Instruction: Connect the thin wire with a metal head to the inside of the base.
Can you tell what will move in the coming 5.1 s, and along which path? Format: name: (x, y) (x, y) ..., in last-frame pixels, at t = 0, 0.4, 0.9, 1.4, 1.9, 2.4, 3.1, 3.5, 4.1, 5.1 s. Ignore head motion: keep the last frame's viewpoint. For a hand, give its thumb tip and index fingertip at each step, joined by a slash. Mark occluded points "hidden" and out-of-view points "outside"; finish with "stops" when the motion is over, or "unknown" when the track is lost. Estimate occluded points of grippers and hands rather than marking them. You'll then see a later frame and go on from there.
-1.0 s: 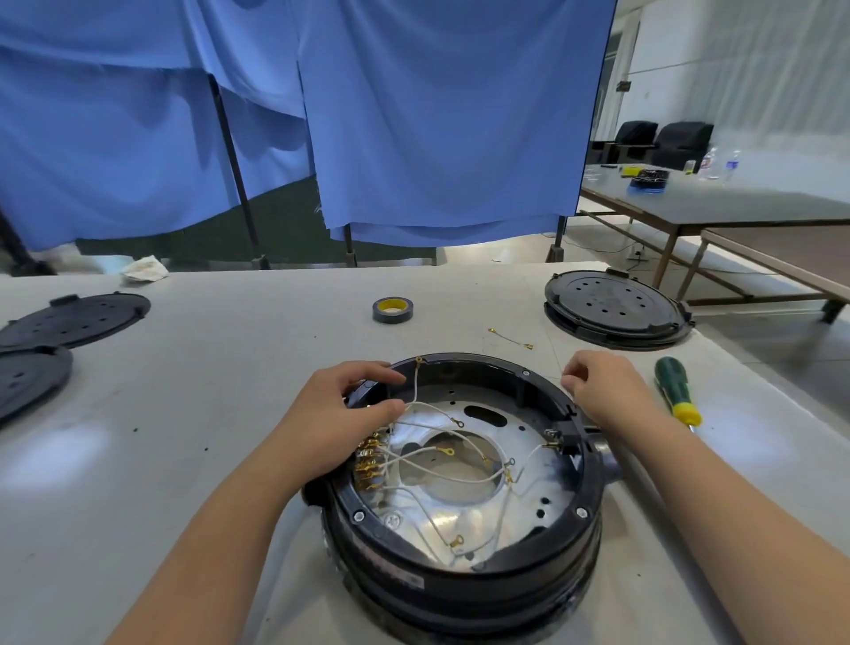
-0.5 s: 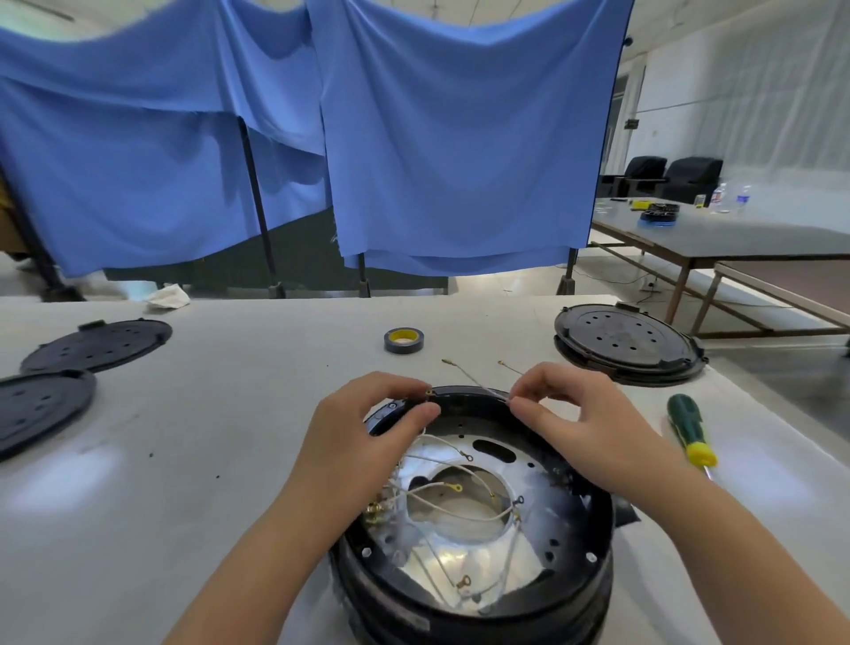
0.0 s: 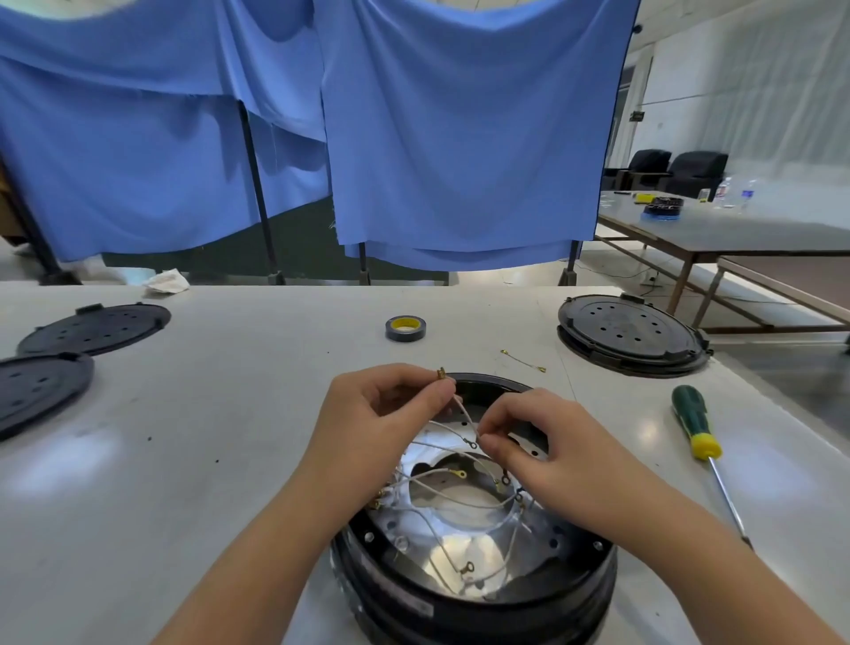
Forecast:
thin white wire with metal terminals: (464, 410) (462, 436) (526, 423) (540, 475) (534, 484) (532, 486) hidden hidden (526, 471) (526, 471)
left hand: (449, 388)/(456, 388) (462, 410)/(468, 413) (546, 382)/(568, 387) (547, 449)/(568, 460) (558, 456)/(571, 468) (553, 458)/(571, 471) (561, 455)/(565, 464) (556, 453)/(565, 464) (501, 442)/(490, 365) (518, 366)/(488, 301)
right hand: (475, 437)/(474, 444) (566, 355)/(539, 378) (549, 393)/(530, 391) (549, 391)/(529, 394) (548, 391)/(530, 395) (549, 392)/(532, 401) (550, 392)/(528, 397) (548, 394)/(528, 401) (556, 365)/(548, 363) (542, 359)/(543, 365)

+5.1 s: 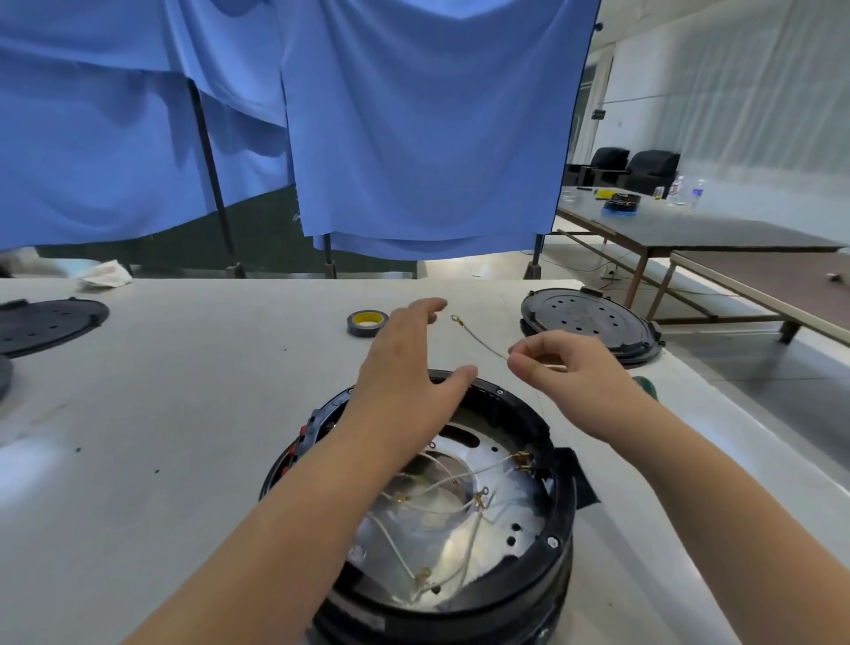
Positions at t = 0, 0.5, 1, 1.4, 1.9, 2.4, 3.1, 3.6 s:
thin white wire with metal terminals: (486, 344) (488, 364) (489, 385) (466, 388) (486, 441) (496, 453) (500, 462) (503, 462)
left hand: (478, 362)/(447, 295) (500, 384)/(503, 380) (496, 382)/(501, 392) (491, 385)/(506, 388) (504, 439)/(523, 447) (503, 444)/(522, 453) (506, 449)/(520, 455) (503, 447)/(521, 460)
right hand: (502, 354)/(503, 360) (500, 377)/(486, 388) (505, 388)/(499, 385) (498, 392)/(501, 391) (524, 372)/(496, 379) (525, 368)/(494, 379) (520, 371)/(489, 382) (518, 373)/(489, 385)

